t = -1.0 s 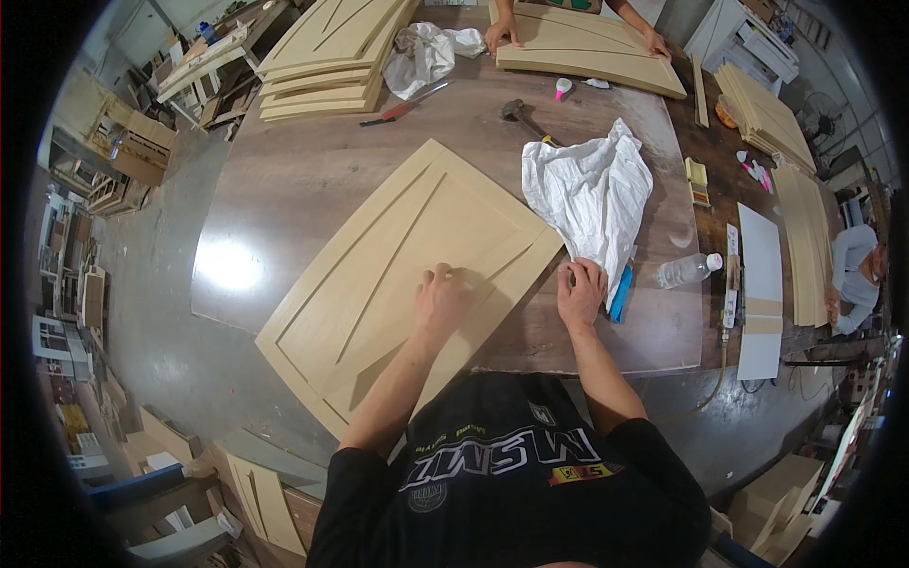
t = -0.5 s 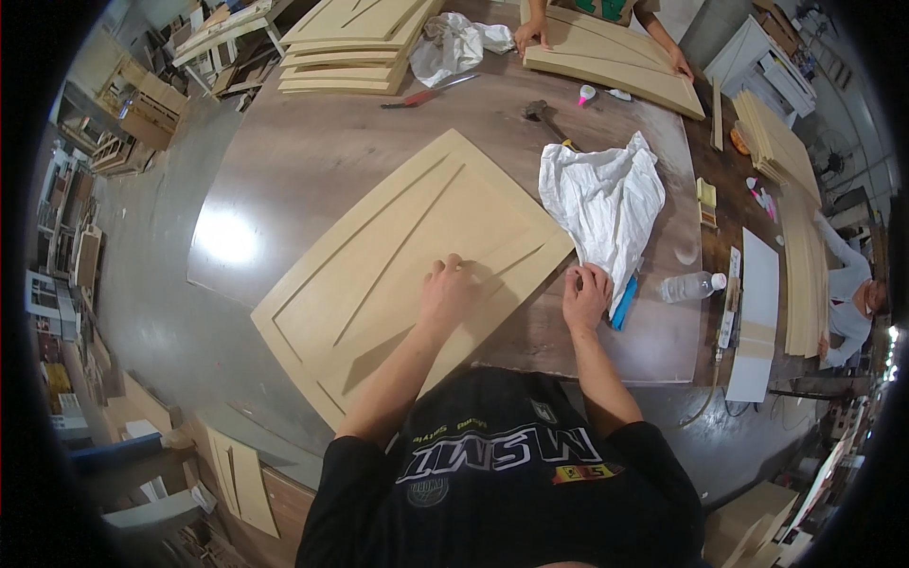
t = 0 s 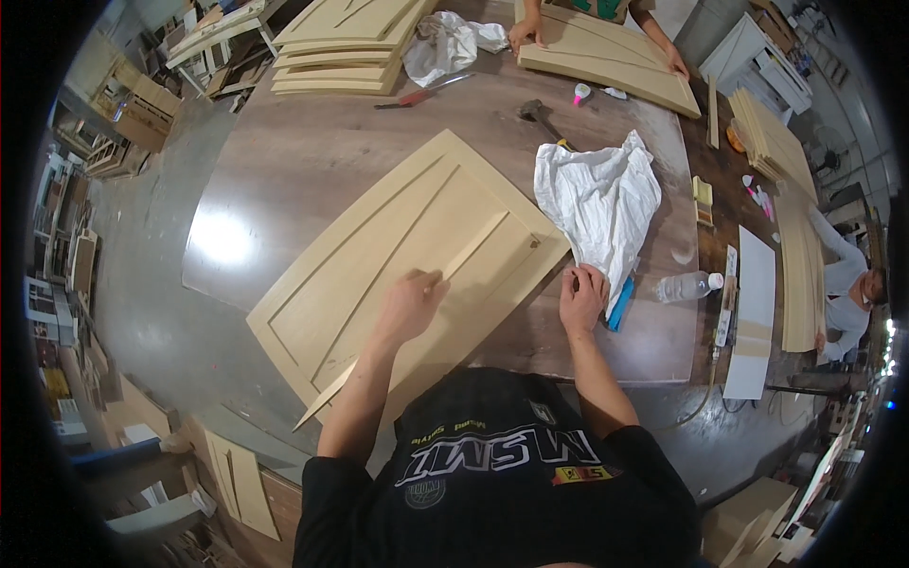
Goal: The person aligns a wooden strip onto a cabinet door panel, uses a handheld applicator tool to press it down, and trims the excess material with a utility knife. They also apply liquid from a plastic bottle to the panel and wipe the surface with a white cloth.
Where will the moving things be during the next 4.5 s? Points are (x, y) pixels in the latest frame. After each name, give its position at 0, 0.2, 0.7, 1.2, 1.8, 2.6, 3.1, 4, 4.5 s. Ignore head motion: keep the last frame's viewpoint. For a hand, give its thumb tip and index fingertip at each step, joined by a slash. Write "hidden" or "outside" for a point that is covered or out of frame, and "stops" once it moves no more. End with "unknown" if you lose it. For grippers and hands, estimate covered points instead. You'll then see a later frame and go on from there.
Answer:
long thin wooden strip: (405, 315) (421, 332) (409, 367) (304, 429) (322, 409) (334, 383) (327, 346) (316, 284) (331, 273)
left hand: (442, 282)/(438, 281) (451, 305)/(455, 325) (421, 341)/(433, 358) (269, 412)/(288, 408) (297, 391)/(319, 395) (311, 366)/(333, 370) (320, 324)/(334, 338) (320, 251)/(327, 266) (355, 263)/(356, 261)
right hand: (569, 273)/(574, 270) (567, 273)/(572, 269) (569, 272)/(573, 269) (577, 267)/(582, 263) (527, 278)/(534, 257) (505, 280)/(510, 256) (510, 317)/(523, 289) (518, 311)/(527, 290) (526, 306)/(536, 285)

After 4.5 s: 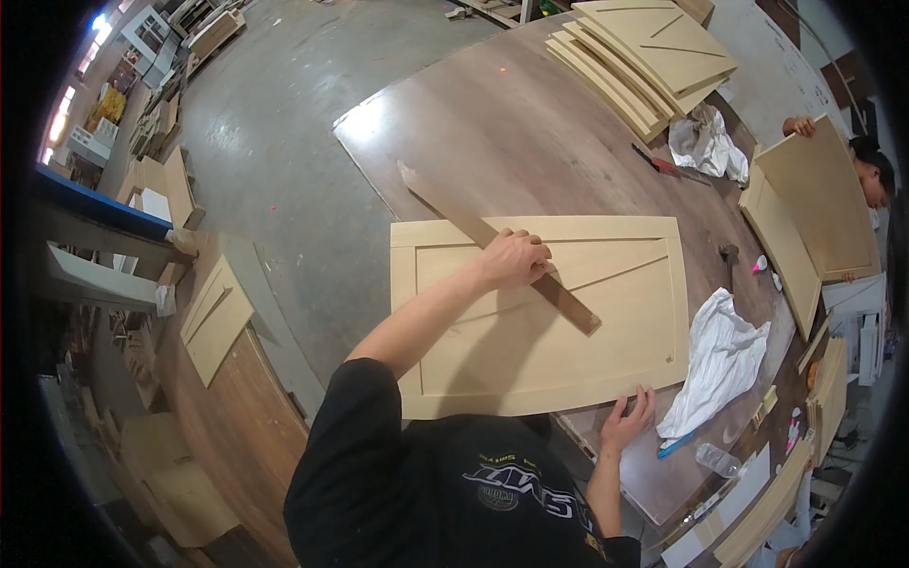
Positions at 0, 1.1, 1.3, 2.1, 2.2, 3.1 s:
long thin wooden strip: (500, 247) (460, 108) stops
large white cloth: (720, 358) (720, 358) (720, 358) (725, 356) (731, 359) (750, 370)
left hand: (541, 264)/(540, 261) (546, 258)/(551, 254) (546, 333)/(548, 332) (531, 398)/(541, 385) (538, 394)/(547, 382) (572, 380)/(574, 373)
right hand: (624, 396)/(641, 386) (616, 395)/(633, 386) (620, 393)/(636, 382) (680, 374)/(693, 369) (693, 377)/(708, 373) (732, 315)/(746, 309)

